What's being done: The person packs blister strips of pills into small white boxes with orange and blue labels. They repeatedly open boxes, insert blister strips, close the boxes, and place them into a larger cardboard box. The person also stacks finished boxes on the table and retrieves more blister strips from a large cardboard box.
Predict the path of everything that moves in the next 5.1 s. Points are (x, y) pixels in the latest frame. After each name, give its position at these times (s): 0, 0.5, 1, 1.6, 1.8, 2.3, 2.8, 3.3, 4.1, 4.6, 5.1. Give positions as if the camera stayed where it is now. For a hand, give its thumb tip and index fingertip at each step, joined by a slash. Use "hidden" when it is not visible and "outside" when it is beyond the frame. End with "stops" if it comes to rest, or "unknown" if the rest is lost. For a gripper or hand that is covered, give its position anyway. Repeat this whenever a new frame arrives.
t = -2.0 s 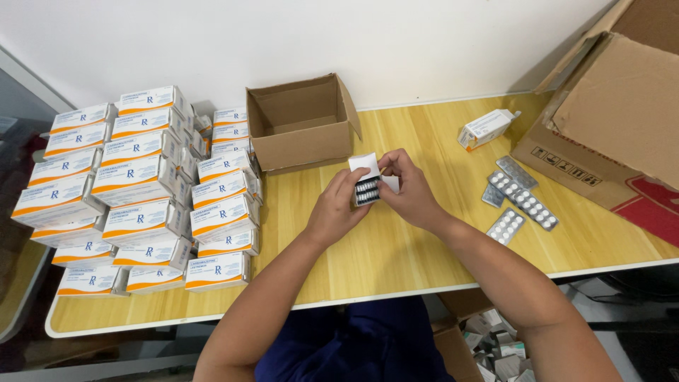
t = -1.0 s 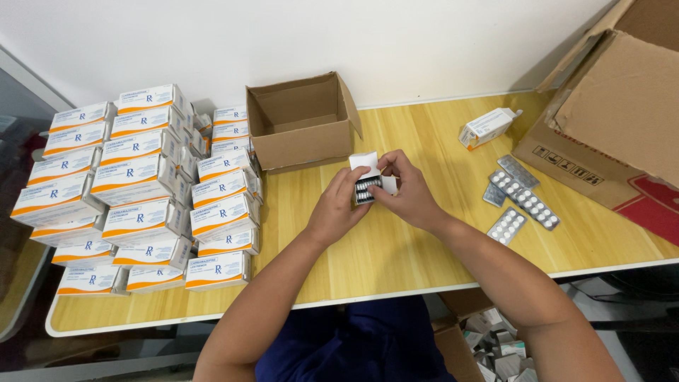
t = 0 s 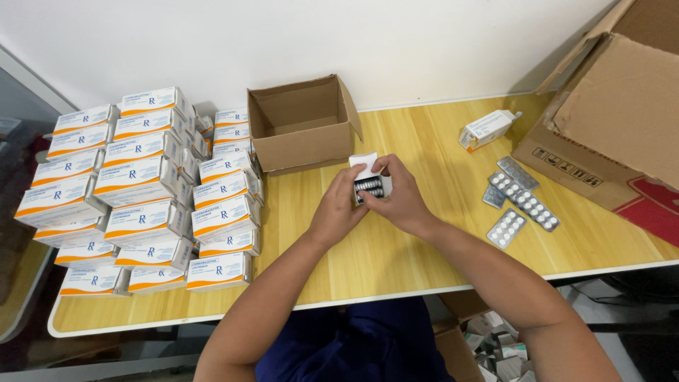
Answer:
white and orange medicine box: (367, 181) (361, 180) (362, 177) (359, 185) (358, 185) (355, 184) (235, 269) (205, 254) (320, 261) stops
large cardboard box with red print: (615, 119) (615, 119) (615, 119) (615, 119) (615, 119) (615, 119) (615, 119) (615, 119) (615, 119) outside outside
left hand: (367, 203)/(360, 167) (369, 194)/(353, 172) (372, 197)/(360, 175) (369, 195)/(349, 171) (370, 194)/(350, 170) (373, 194)/(356, 167) (294, 254)/(286, 209) (241, 255)/(239, 226) (503, 231)/(513, 197) (612, 203)/(647, 163) (543, 236)/(564, 225)
right hand: (363, 192)/(376, 170) (382, 167)/(378, 160) (376, 175)/(381, 149) (371, 181)/(369, 174) (370, 185)/(369, 179) (371, 191)/(370, 181) (369, 190)/(364, 181) (377, 205)/(373, 189) (483, 200)/(488, 164) (667, 207)/outside (640, 224)/(644, 211)

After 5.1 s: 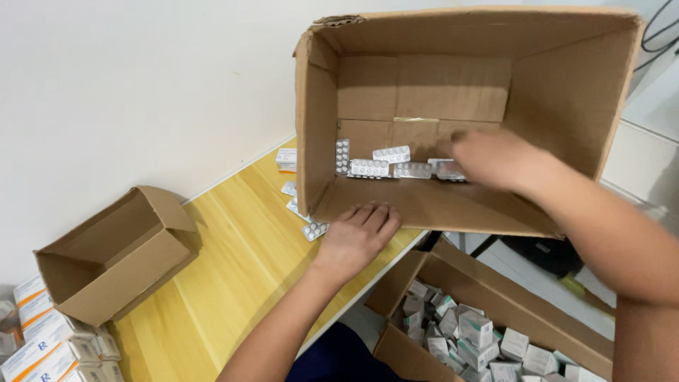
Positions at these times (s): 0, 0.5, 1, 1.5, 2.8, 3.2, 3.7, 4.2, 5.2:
large cardboard box with red print: (456, 122) (447, 127) (455, 127) (455, 125) (457, 127) (448, 109) (445, 106) (468, 113) (447, 129)
handful of silver blister strips: (408, 164) (408, 164) (430, 162) (410, 160) (355, 168) (359, 133) (258, 254) (257, 236) (257, 236)
handful of silver blister strips: (342, 157) (342, 157) (342, 157) (342, 157) (342, 157) (342, 157) (342, 157) (346, 163) (351, 170)
left hand: (381, 230)/(389, 212) (395, 240)/(400, 222) (399, 241)/(405, 223) (398, 241)/(403, 222) (395, 243)/(400, 224) (395, 226)/(390, 210) (389, 208)/(389, 188) (372, 232)/(379, 216) (369, 241)/(376, 227)
right hand: (449, 171)/(449, 155) (440, 165)/(462, 125) (464, 154)/(463, 146) (421, 174)/(430, 142) (355, 174)/(353, 163) (353, 133)/(352, 134) (259, 259)/(262, 244) (295, 206)/(287, 190) (380, 177)/(361, 159)

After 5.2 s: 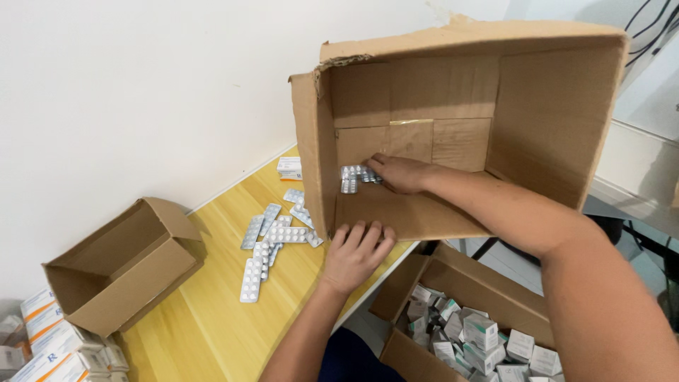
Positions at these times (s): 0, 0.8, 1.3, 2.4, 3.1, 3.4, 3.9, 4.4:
large cardboard box with red print: (451, 133) (463, 132) (460, 133) (444, 92) (432, 76) stops
handful of silver blister strips: (358, 176) (351, 183) (350, 184) (381, 176) (247, 114) (263, 214) (257, 213) hidden
left hand: (379, 242)/(386, 229) (380, 245)/(384, 234) (381, 243)/(385, 234) (390, 196)/(358, 176) (248, 131)/(207, 99) (258, 227)/(240, 209) (264, 231)/(241, 208) (224, 231)/(230, 221)
right hand: (386, 181)/(367, 165) (344, 199)/(354, 174) (346, 196)/(350, 174) (377, 201)/(368, 187) (264, 138)/(258, 117) (278, 218)/(272, 193) (282, 203)/(279, 196) (244, 226)/(244, 223)

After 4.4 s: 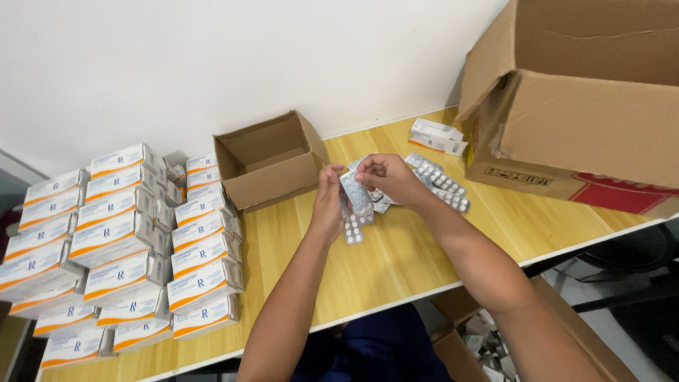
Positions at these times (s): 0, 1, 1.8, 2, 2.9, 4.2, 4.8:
stack of silver blister strips: (351, 193) (319, 187) (320, 191) (319, 193) (328, 196) (331, 198) (361, 205)
silver blister strip: (353, 229) (353, 229) (357, 236) (353, 211) hidden hidden hidden
left hand: (339, 174)/(344, 168) (328, 175)/(332, 178) (320, 178)/(317, 167) (317, 177)/(317, 171) (332, 186)/(326, 174) (344, 183)/(338, 180) (375, 204)/(368, 188)
right hand: (359, 177)/(359, 174) (356, 196)/(355, 187) (361, 246)/(352, 216) (359, 211)/(354, 192) (372, 218)/(370, 188) (397, 177)/(398, 163) (376, 179)/(374, 176)

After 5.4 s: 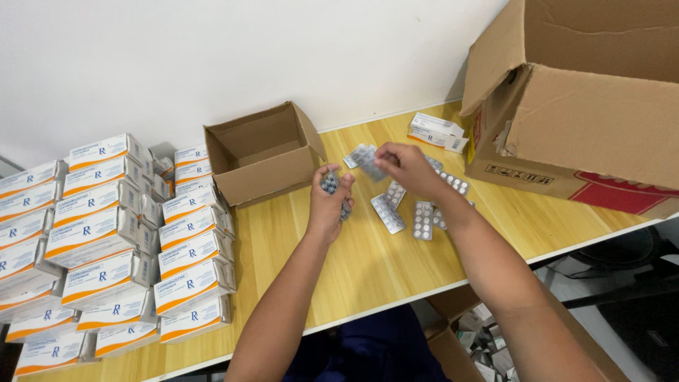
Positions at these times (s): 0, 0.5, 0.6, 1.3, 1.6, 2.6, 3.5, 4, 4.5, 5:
silver blister strip: (387, 213) (387, 213) (379, 202) hidden hidden hidden hidden hidden hidden hidden
right hand: (373, 166)/(374, 162) (382, 209)/(379, 192) (373, 193)/(374, 184) (374, 177)/(379, 167) (366, 175)/(364, 173) (347, 235)/(338, 165) (351, 187)/(348, 164) (354, 183)/(350, 173) (352, 190)/(350, 176) (349, 193)/(350, 172)

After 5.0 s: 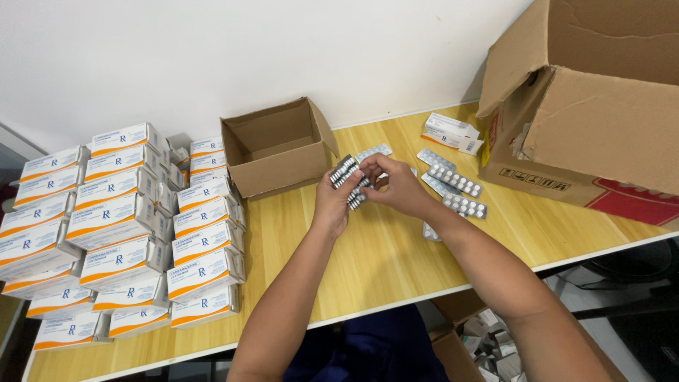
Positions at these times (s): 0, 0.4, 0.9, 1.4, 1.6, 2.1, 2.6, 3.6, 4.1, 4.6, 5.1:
white and orange medicine box: (451, 133) (451, 133) (451, 133) (381, 156) (351, 203) (354, 204) (358, 205) (350, 186) (356, 185) (353, 182) (366, 177)
stack of silver blister strips: (350, 181) (352, 181) (343, 185) (332, 171) (320, 166) (342, 182) (406, 133) (374, 174) (369, 172) (365, 173) (361, 174)
left hand: (357, 172)/(349, 165) (355, 172)/(349, 166) (352, 171)/(343, 167) (338, 159)/(335, 151) (322, 155)/(322, 144) (340, 165)/(348, 164) (356, 216)/(359, 186) (358, 188)/(350, 175) (373, 189)/(352, 168) (366, 186)/(337, 168) (365, 196)/(344, 165)
right hand: (360, 192)/(361, 170) (358, 197)/(360, 167) (366, 195)/(366, 158) (392, 170)/(394, 145) (359, 220)/(355, 182) (345, 204)/(349, 162) (415, 131)/(405, 127) (374, 184)/(371, 161) (376, 183)/(377, 131) (365, 180)/(364, 153) (379, 163)/(373, 154)

